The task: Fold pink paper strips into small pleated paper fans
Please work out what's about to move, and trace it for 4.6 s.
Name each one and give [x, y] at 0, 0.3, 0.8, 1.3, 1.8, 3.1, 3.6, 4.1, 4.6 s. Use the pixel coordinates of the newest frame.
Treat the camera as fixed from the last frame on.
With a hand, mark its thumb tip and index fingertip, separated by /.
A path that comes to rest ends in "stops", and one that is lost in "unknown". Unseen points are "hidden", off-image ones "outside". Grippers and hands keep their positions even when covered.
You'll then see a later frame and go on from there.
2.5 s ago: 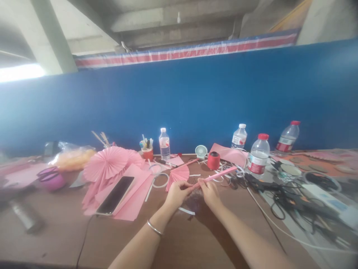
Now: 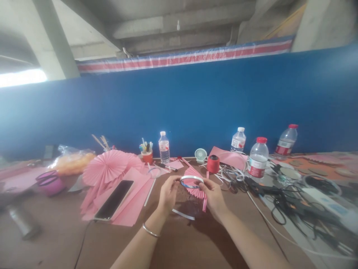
thin white tape roll: [191, 182] [190, 182] [191, 192] [192, 190] [191, 195] [190, 190] [192, 203] [191, 194] [186, 191]
left hand: [178, 183]/[180, 177] [180, 181]/[184, 180] [193, 196]/[191, 196] [190, 198]/[197, 198] [191, 193]/[188, 199] [193, 195]/[196, 192] [188, 191]/[190, 203] [189, 191]/[189, 196] [188, 196]/[189, 198]
right hand: [198, 183]/[196, 181] [199, 183]/[194, 182] [195, 190]/[190, 187] [200, 184]/[197, 184] [193, 191]/[195, 198] [198, 189]/[196, 191] [204, 184]/[203, 184] [217, 181]/[216, 179] [196, 189]/[192, 180]

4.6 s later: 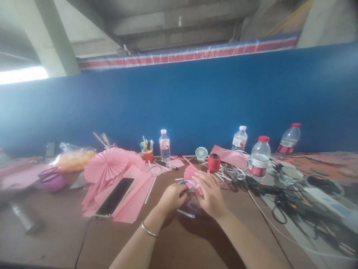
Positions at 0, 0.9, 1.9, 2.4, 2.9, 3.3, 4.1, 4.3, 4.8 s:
thin white tape roll: [187, 189] [189, 192] [186, 187] [174, 178] [163, 185] stops
small pleated pink paper fan: [192, 175] [192, 175] [192, 175] [192, 175] [192, 175] [197, 177] [206, 180] [204, 177] [216, 168]
strip of white double-sided tape: [194, 184] hidden hidden [210, 185] [215, 170] [216, 171] [211, 170] [212, 171] [210, 167]
left hand: [188, 194]/[190, 196] [190, 192]/[193, 197] [188, 193]/[191, 195] [177, 181]/[180, 183] [181, 187]/[181, 183] unknown
right hand: [197, 188]/[193, 178] [196, 190]/[195, 193] [192, 192]/[192, 195] [202, 184]/[202, 184] [217, 173]/[215, 167] [216, 173]/[214, 168] [207, 177]/[211, 167] [208, 177]/[212, 166] [205, 176]/[214, 161]

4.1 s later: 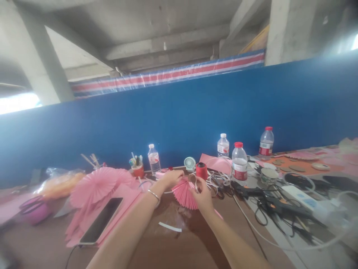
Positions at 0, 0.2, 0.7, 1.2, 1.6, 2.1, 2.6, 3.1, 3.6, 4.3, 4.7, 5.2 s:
small pleated pink paper fan: [184, 192] [180, 189] [174, 182] [142, 167] [139, 160] [142, 157] [144, 156] [143, 159] [143, 159] [142, 158] [137, 161] [140, 161]
strip of white double-sided tape: [195, 180] [196, 182] [188, 179] [175, 154] [161, 165] [163, 165] [165, 166] [157, 166] [155, 165] [154, 165] [152, 167] [152, 167]
left hand: [182, 177]/[184, 178] [181, 175]/[185, 175] [178, 178]/[182, 180] [147, 154]/[154, 153] [152, 160]/[158, 161] [155, 162]/[160, 160] [158, 164]/[163, 160] [146, 158]/[155, 157] [144, 157]/[154, 157] [143, 155]/[150, 156] [138, 155]/[144, 156] [135, 156]/[139, 155]
right hand: [192, 188]/[195, 178] [192, 188]/[196, 177] [182, 188]/[192, 173] [174, 159]/[174, 152] [164, 166]/[158, 162] [166, 164]/[160, 161] [164, 164]/[161, 164] [161, 165]/[161, 163] [160, 167]/[164, 168] [160, 166]/[167, 169] [160, 169]/[165, 169] [159, 170]/[163, 169]

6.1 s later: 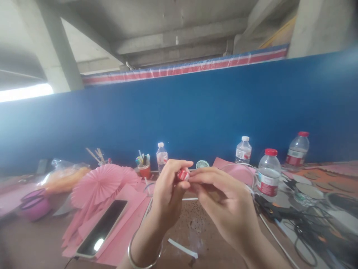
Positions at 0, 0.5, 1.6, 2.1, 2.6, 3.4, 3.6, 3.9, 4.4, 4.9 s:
small pleated pink paper fan: [183, 176] [194, 178] [184, 180] [150, 173] [164, 177] [176, 182] [174, 182] [171, 180] [167, 178] [165, 173]
strip of white double-sided tape: [187, 176] hidden [196, 178] [219, 189] [222, 240] stops
left hand: [189, 182]/[191, 164] [188, 181]/[200, 161] [166, 167]/[176, 165] [134, 155]/[141, 150] [154, 156]/[154, 151] [166, 158]/[168, 154] [164, 157]/[167, 152] [165, 161]/[164, 152] [154, 157]/[155, 152] [148, 153]/[154, 151]
right hand: [199, 185]/[190, 184] [205, 183]/[196, 183] [208, 179]/[207, 183] [218, 184]/[219, 193] [195, 179]/[192, 178] [189, 184]/[186, 184] [187, 186]/[186, 191] [183, 191]/[187, 189] [175, 190]/[180, 182] [207, 190]/[209, 191]

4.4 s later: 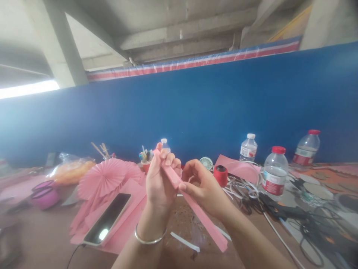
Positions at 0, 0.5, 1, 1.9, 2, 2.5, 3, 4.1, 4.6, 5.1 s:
long folded pink paper strip: hidden [228, 213] [220, 191] [194, 163] [194, 163] [217, 199] [217, 195] [211, 181] [202, 176] [212, 203]
small pleated pink paper fan: [171, 173] [169, 167] [172, 172] [183, 177] [183, 177] [183, 179] [187, 176] [195, 173] [196, 175] [190, 178]
left hand: [158, 151]/[160, 146] [152, 147]/[158, 145] [164, 150]/[168, 149] [193, 162]/[187, 157] [193, 162]/[186, 158] [196, 167]/[188, 161] [186, 161]/[190, 162] [201, 178]/[207, 166] [203, 180]/[209, 167] [187, 160]/[193, 163]
right hand: [179, 185]/[184, 177] [210, 186]/[213, 188] [205, 176]/[206, 179] [197, 165]/[194, 164] [198, 165]/[194, 165] [198, 168]/[200, 172] [201, 172]/[204, 175] [203, 172]/[202, 180] [199, 171]/[202, 179] [191, 168]/[190, 172]

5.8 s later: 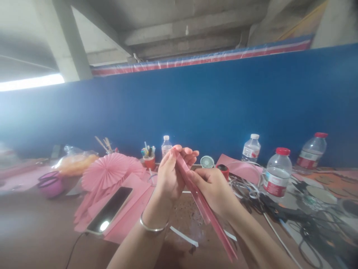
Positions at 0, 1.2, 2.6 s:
long folded pink paper strip: [207, 208] [191, 218] [201, 186]
small pleated pink paper fan: [185, 170] [178, 171] [186, 157]
left hand: [176, 148]/[181, 152] [169, 147]/[172, 151] [184, 154]/[184, 152]
right hand: [189, 171]/[201, 189] [183, 182]/[187, 197] [185, 173]/[200, 180]

